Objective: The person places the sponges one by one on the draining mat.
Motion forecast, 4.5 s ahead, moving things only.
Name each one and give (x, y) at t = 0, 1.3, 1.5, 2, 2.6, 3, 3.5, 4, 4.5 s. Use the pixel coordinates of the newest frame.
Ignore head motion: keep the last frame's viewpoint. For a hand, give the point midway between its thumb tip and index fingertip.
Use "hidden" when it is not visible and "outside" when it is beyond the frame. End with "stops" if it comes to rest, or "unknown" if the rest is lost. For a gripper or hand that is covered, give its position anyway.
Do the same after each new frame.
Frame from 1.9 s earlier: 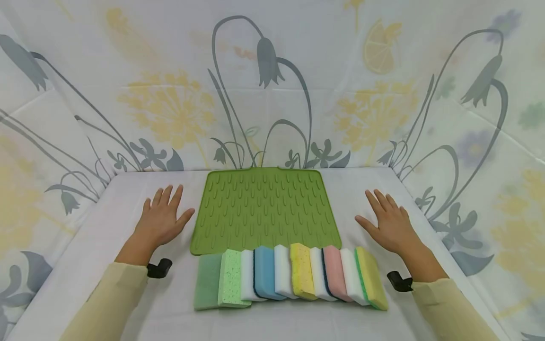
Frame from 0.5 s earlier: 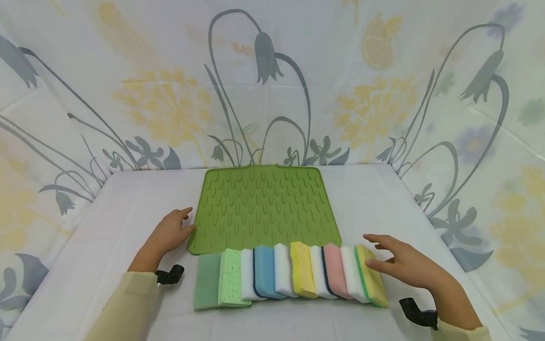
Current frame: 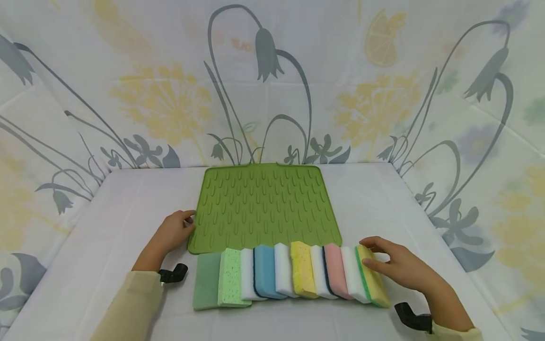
yellow sponge with green scouring side: (372, 276) (359, 243) (353, 236) (331, 219) (310, 204) (295, 197) (277, 192) (263, 190) (249, 189)
right hand: (362, 251) (347, 220) (340, 213) (319, 198) (298, 184) (286, 176) (269, 172) (256, 171) (243, 170)

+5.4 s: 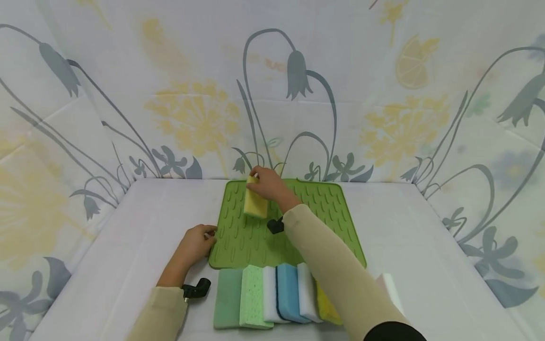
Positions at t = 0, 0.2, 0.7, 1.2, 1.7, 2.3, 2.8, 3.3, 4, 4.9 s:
yellow sponge with green scouring side: (256, 198) (252, 197) (245, 197) (240, 200) stops
right hand: (251, 179) (248, 178) (240, 180) (236, 183) (234, 189) (234, 193) (234, 187) (244, 184) (268, 191) (303, 200)

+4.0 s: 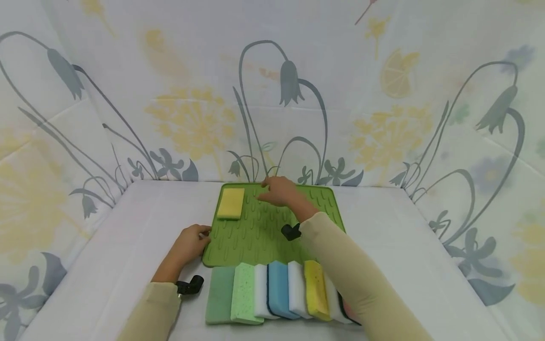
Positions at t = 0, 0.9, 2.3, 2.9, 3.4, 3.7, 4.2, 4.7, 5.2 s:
right hand: (261, 192) (294, 200) (350, 230) (359, 246) (366, 255) (371, 260) (379, 275) (382, 290) (384, 283)

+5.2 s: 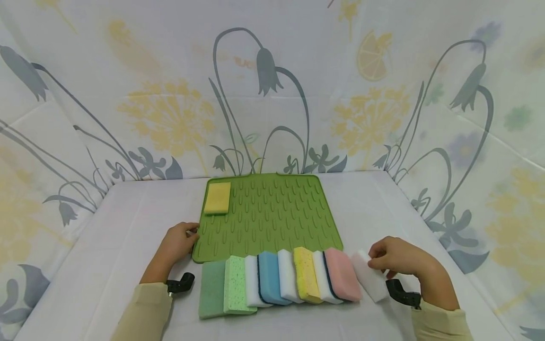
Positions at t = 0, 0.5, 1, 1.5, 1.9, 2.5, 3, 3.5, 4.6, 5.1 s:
white foam sponge: (370, 276) (365, 255) (361, 237) (337, 218) (317, 211) (294, 210) (281, 207) (264, 207) (236, 214) (228, 218)
right hand: (370, 264) (373, 247) (369, 237) (342, 215) (319, 206) (289, 194) (276, 193) (259, 195) (233, 202) (225, 206)

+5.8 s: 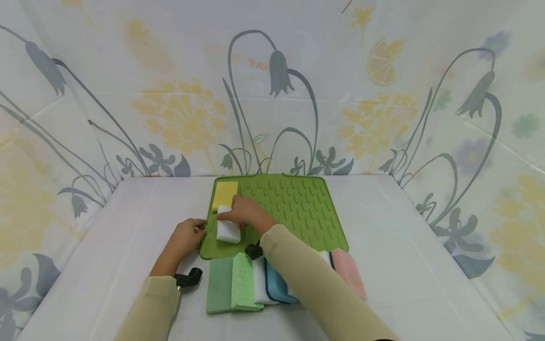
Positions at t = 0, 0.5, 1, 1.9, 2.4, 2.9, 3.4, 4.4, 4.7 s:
right hand: (227, 213) (222, 219) (224, 220) (231, 218) (247, 217) (269, 219) (298, 225) (333, 246) (342, 256)

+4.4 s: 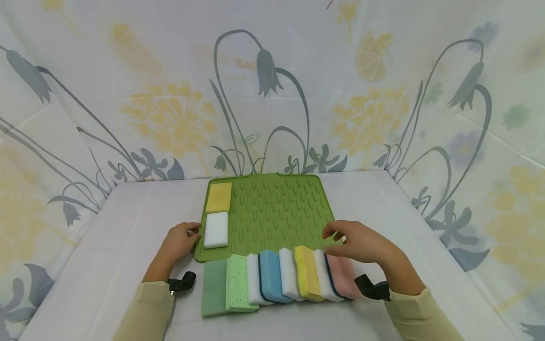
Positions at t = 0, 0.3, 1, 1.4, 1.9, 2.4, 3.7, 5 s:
pink sponge with dark scouring side: (342, 275) (342, 275) (342, 272) (342, 272) (342, 272) (343, 266) (324, 239) (287, 214)
right hand: (326, 245) (335, 254) (344, 267) (343, 269) (340, 266) (338, 260) (318, 233) (282, 208)

